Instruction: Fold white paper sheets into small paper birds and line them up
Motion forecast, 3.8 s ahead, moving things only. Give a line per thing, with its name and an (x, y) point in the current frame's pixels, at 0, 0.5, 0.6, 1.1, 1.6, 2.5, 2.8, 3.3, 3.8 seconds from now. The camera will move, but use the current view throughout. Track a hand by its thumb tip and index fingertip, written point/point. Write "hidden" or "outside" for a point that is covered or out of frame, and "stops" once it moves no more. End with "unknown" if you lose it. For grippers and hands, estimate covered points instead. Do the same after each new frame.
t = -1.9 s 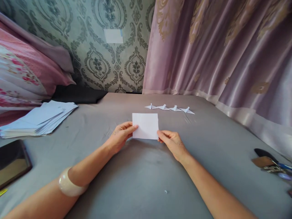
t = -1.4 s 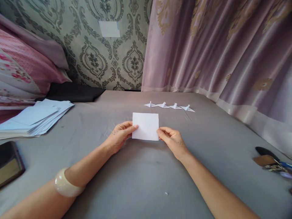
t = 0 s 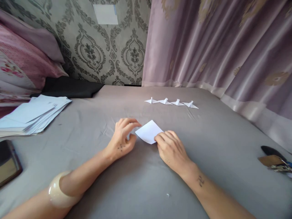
left hand: (130, 136)/(142, 127) (140, 137)/(145, 139) (137, 135)/(143, 135) (142, 138)/(141, 140) (138, 134)/(138, 139) (138, 135)/(134, 141) (138, 135)/(134, 141) (134, 137)/(133, 135) (139, 140)/(146, 144)
right hand: (162, 140)/(156, 144) (157, 139)/(152, 144) (158, 136)/(152, 139) (156, 136)/(155, 141) (157, 132)/(160, 137) (156, 129)/(159, 134) (156, 129)/(159, 134) (156, 130)/(159, 134) (155, 131)/(161, 133)

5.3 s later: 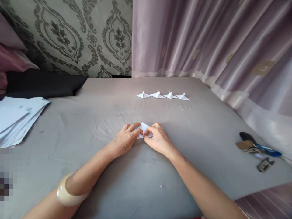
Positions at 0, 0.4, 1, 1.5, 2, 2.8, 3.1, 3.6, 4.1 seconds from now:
small white paper sheet: (143, 130) (146, 131) (148, 131) (149, 130) (142, 146) (139, 151) (140, 150) (139, 146) (135, 137)
left hand: (137, 135)/(142, 135) (135, 136)/(146, 137) (143, 138)/(141, 140) (142, 127)/(141, 133) (145, 128)/(144, 131) (148, 130)/(146, 136) (147, 129)/(146, 136) (146, 128)/(144, 134) (135, 120)/(136, 124)
right hand: (147, 136)/(145, 136) (159, 136)/(158, 138) (164, 137)/(158, 133) (155, 130)/(153, 126) (147, 139)/(150, 145) (145, 134)/(149, 137) (146, 133)/(149, 137) (146, 133)/(149, 138) (149, 154)/(155, 154)

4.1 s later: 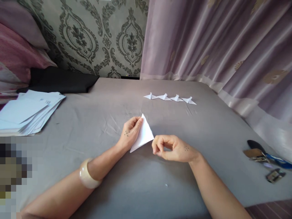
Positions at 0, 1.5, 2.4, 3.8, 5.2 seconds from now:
small white paper sheet: (144, 134) (157, 125) (151, 125) (152, 127) (153, 125)
thin white paper sliver: (153, 139) hidden (149, 146) stops
left hand: (145, 119)/(145, 123) (159, 138)/(151, 119) (144, 123)/(139, 114) (139, 128)/(146, 125) (142, 126)/(140, 130)
right hand: (158, 152)/(163, 152) (159, 127)/(160, 128) (163, 127)/(159, 124) (165, 131)/(158, 129) (163, 127)/(166, 133)

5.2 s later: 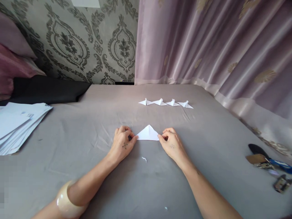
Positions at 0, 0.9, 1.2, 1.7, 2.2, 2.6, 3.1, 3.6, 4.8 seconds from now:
left hand: (136, 136)/(135, 141) (135, 136)/(137, 132) (139, 142)/(144, 143) (134, 149)/(139, 150) (129, 138)/(134, 136) (138, 140)/(141, 127) (141, 142)/(147, 133) (140, 142)/(145, 140) (139, 137)/(136, 144)
right hand: (160, 135)/(163, 142) (161, 136)/(161, 137) (160, 143)/(154, 145) (148, 148)/(147, 139) (164, 140)/(164, 143) (156, 142)/(159, 131) (158, 143)/(156, 144) (162, 152)/(152, 137) (158, 139)/(161, 146)

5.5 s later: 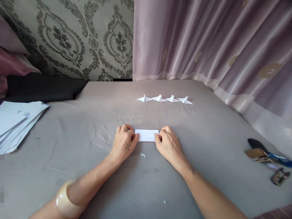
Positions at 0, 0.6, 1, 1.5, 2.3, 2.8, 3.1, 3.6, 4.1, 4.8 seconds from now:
small white paper sheet: (147, 136) (147, 135) (147, 135) (146, 135) (145, 136) (148, 136) (152, 136) (152, 137) (150, 144) (155, 142)
left hand: (137, 134)/(134, 141) (137, 134)/(134, 141) (137, 134)/(136, 135) (140, 137)/(143, 137) (135, 139)/(143, 142) (134, 140)/(143, 142) (147, 139)/(148, 142) (153, 134)/(152, 131) (159, 134)/(157, 136) (159, 137)/(159, 142)
right hand: (157, 134)/(159, 141) (157, 134)/(159, 140) (157, 134)/(158, 136) (149, 139)/(151, 139) (151, 141)/(152, 136) (165, 140)/(161, 135) (163, 134)/(159, 132) (157, 140)/(159, 139) (162, 133)/(159, 133) (164, 139)/(163, 141)

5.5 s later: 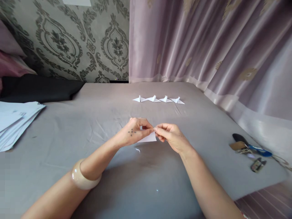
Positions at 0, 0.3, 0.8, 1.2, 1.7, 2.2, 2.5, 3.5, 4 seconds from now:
small white paper sheet: (148, 137) (147, 138) (147, 137) (146, 135) (143, 130) (145, 130) (144, 128) stops
curled white paper scrap: hidden hidden (156, 127) (158, 128) (141, 187) stops
left hand: (153, 130)/(154, 134) (155, 129)/(155, 133) (155, 127)/(155, 131) (154, 124)/(152, 128) (143, 119)/(139, 120) (134, 130)/(141, 126) (143, 135)/(138, 138) (141, 129)/(138, 133) (141, 128)/(138, 134)
right hand: (154, 128)/(156, 133) (156, 128)/(157, 133) (157, 127)/(161, 133) (159, 125)/(162, 131) (154, 135)/(153, 130) (153, 136)/(146, 135) (149, 131)/(148, 135) (148, 127)/(151, 132) (148, 126)/(151, 132)

